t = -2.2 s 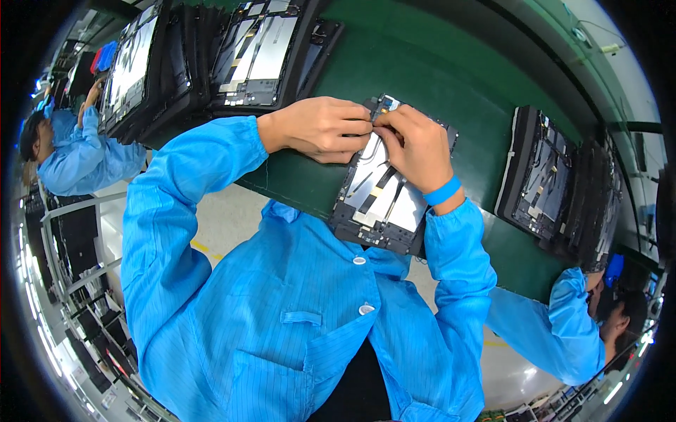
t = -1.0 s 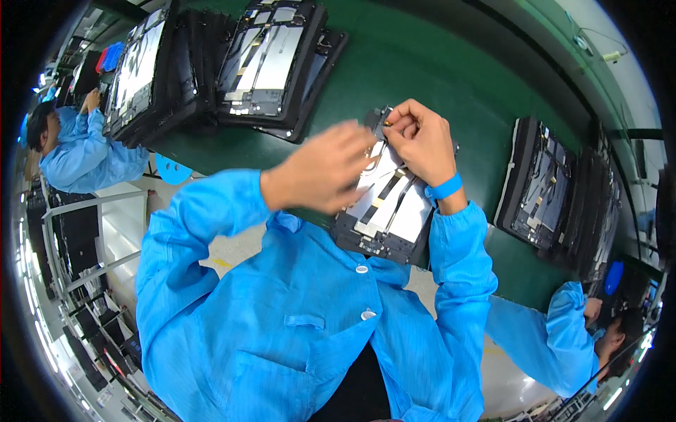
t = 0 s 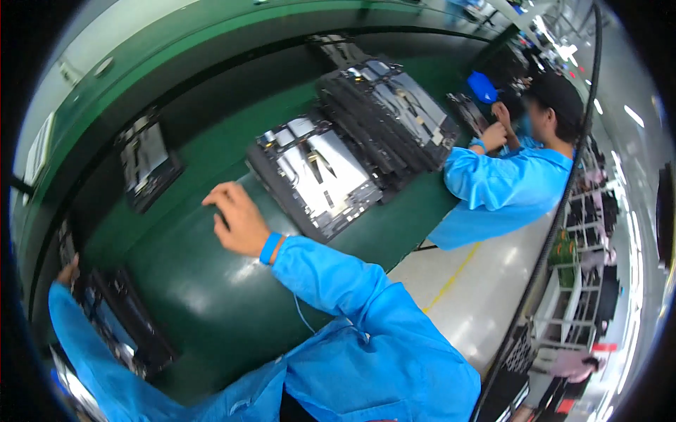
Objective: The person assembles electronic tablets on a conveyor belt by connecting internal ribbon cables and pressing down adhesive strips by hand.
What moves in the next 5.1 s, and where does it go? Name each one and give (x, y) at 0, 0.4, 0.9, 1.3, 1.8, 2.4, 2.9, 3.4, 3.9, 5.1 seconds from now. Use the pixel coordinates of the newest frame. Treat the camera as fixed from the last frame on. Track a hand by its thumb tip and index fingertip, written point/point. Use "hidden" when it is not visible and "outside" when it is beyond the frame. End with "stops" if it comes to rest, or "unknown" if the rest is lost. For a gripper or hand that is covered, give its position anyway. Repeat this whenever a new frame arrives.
open tablet assembly with ribbon cables: (67, 245) (69, 258) (76, 205) (227, 277) (238, 336) (241, 333) stops
left hand: (73, 255)/(70, 253) (80, 243)/(75, 232) (77, 228)/(69, 208) (228, 285)/(210, 285) (205, 320)/(214, 334) (222, 323)/(223, 316) (222, 327)/(223, 317) (226, 326)/(224, 314) (224, 321)/(221, 311) (220, 323)/(221, 310)
right hand: (220, 217)/(209, 202) (220, 221)/(209, 205) (237, 211)/(226, 197) (250, 205)/(238, 191) (231, 274)/(228, 271) (227, 279)/(221, 275) (228, 276)/(221, 275) (230, 279)/(225, 279) (228, 282)/(227, 278) (229, 279)/(229, 274)

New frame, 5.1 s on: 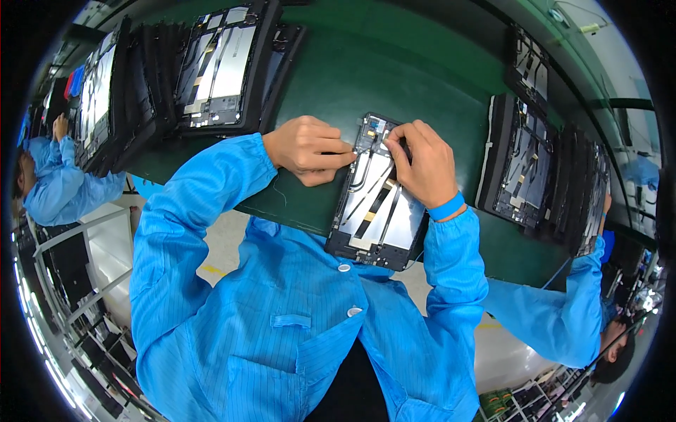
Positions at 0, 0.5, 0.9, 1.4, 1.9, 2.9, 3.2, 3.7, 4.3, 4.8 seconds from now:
left hand: (330, 163)/(351, 156) (331, 166)/(352, 155) (334, 166)/(356, 155) (318, 156)/(340, 151) (343, 163)/(361, 153) (341, 168)/(358, 155) (344, 168)/(358, 156) (358, 177)/(363, 155) (371, 162)/(381, 136) (394, 193)/(425, 135)
right hand: (391, 144)/(397, 141) (389, 146)/(395, 142) (396, 145)/(400, 140) (372, 141)/(379, 142) (392, 153)/(398, 147) (390, 155)/(395, 150) (391, 161)/(396, 156) (388, 172)/(393, 167) (418, 168)/(427, 171) (425, 176)/(432, 181)

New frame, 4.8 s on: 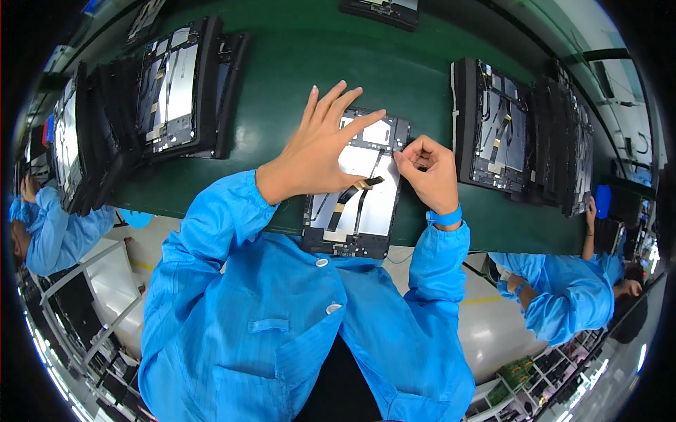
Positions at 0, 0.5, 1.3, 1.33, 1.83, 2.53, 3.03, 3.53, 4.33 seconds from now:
left hand: (364, 180)/(385, 114) (354, 201)/(363, 183) (367, 181)/(388, 157) (369, 181)/(388, 157) (384, 181)/(387, 158) (378, 181)/(384, 160) (375, 177)/(386, 159) (376, 177)/(382, 161) (370, 177)/(386, 159)
right hand: (394, 157)/(403, 161) (397, 160)/(406, 165) (396, 163)/(407, 167) (396, 163)/(407, 166) (391, 144)/(396, 140) (389, 141)/(390, 132) (387, 136)/(397, 128) (380, 127)/(396, 129) (392, 157)/(392, 125)

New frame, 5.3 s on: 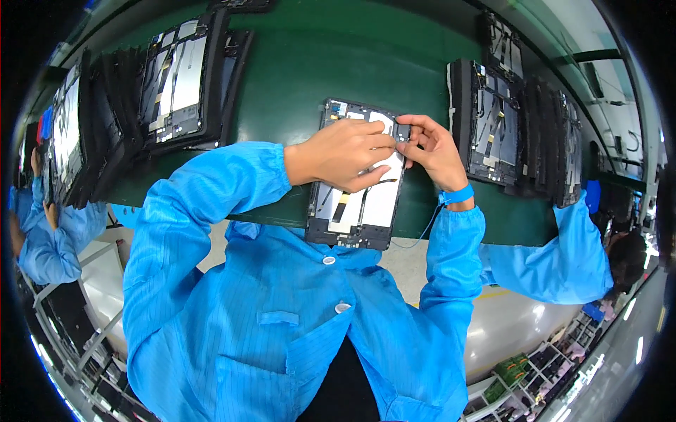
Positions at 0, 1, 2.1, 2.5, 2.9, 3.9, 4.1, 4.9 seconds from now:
left hand: (383, 169)/(380, 156) (292, 192)/(295, 188) (301, 213)/(313, 196) (306, 214)/(317, 200) (301, 210)/(316, 197) (316, 183)/(321, 173) (316, 181)/(317, 171) (306, 177)/(320, 163)
right hand: (396, 149)/(395, 121) (332, 178)/(325, 175) (334, 183)/(332, 178) (342, 175)/(337, 168) (359, 175)/(341, 173) (346, 155)/(334, 146) (344, 145)/(334, 139) (347, 137)/(340, 133)

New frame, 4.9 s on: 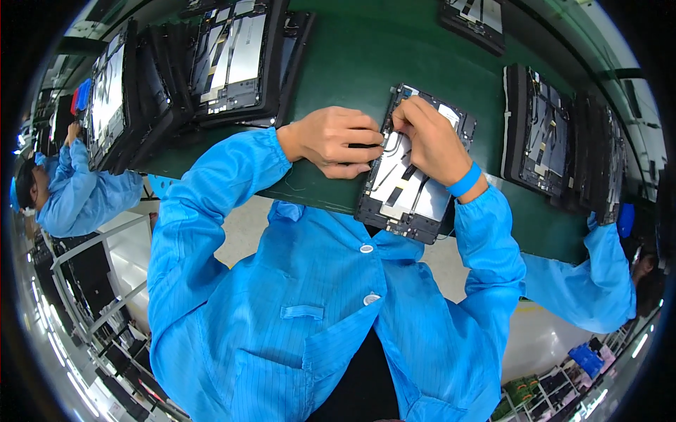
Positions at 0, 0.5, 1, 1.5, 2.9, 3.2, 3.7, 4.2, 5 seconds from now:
open tablet assembly with ribbon cables: (416, 165) (416, 165) (419, 167) (422, 172) (413, 162) (451, 71) outside outside outside
open tablet assembly with ribbon cables: (473, 19) (473, 19) (473, 19) (473, 19) (473, 19) (473, 19) (473, 19) outside (387, 101)
left hand: (362, 164)/(378, 151) (369, 163)/(380, 150) (364, 165)/(376, 153) (371, 152)/(378, 139) (388, 218)/(393, 192) (435, 139)/(442, 113) (469, 32)/(456, 2) outside (386, 136)/(372, 108)
right hand: (407, 128)/(402, 123) (404, 127)/(402, 121) (403, 123)/(402, 116) (401, 119)/(401, 111) (417, 107)/(412, 92) (464, 75)/(467, 44) (447, 78)/(459, 55) (447, 48)/(458, 31) (490, 90)/(474, 68)

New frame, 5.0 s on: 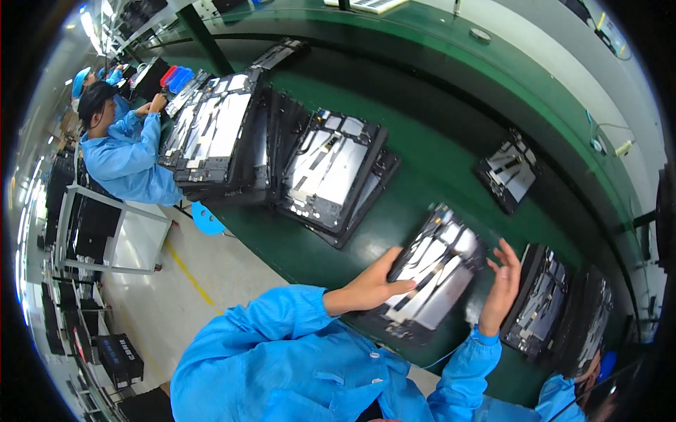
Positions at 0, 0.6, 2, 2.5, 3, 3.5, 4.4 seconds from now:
open tablet assembly with ribbon cables: (431, 276) (410, 309) (404, 302) (402, 301) (408, 301) (414, 303) (420, 306)
left hand: (416, 284)/(413, 256) (381, 269)/(370, 267) (390, 271)/(389, 259) (396, 267)/(389, 259) (390, 277)/(398, 269) (394, 273)/(402, 265) (392, 271)/(398, 265)
right hand: (506, 267)/(501, 244) (433, 268)/(431, 260) (424, 265)/(430, 260) (422, 278)/(429, 273) (435, 285)/(430, 279) (443, 290)/(449, 289) (446, 293)/(452, 294)

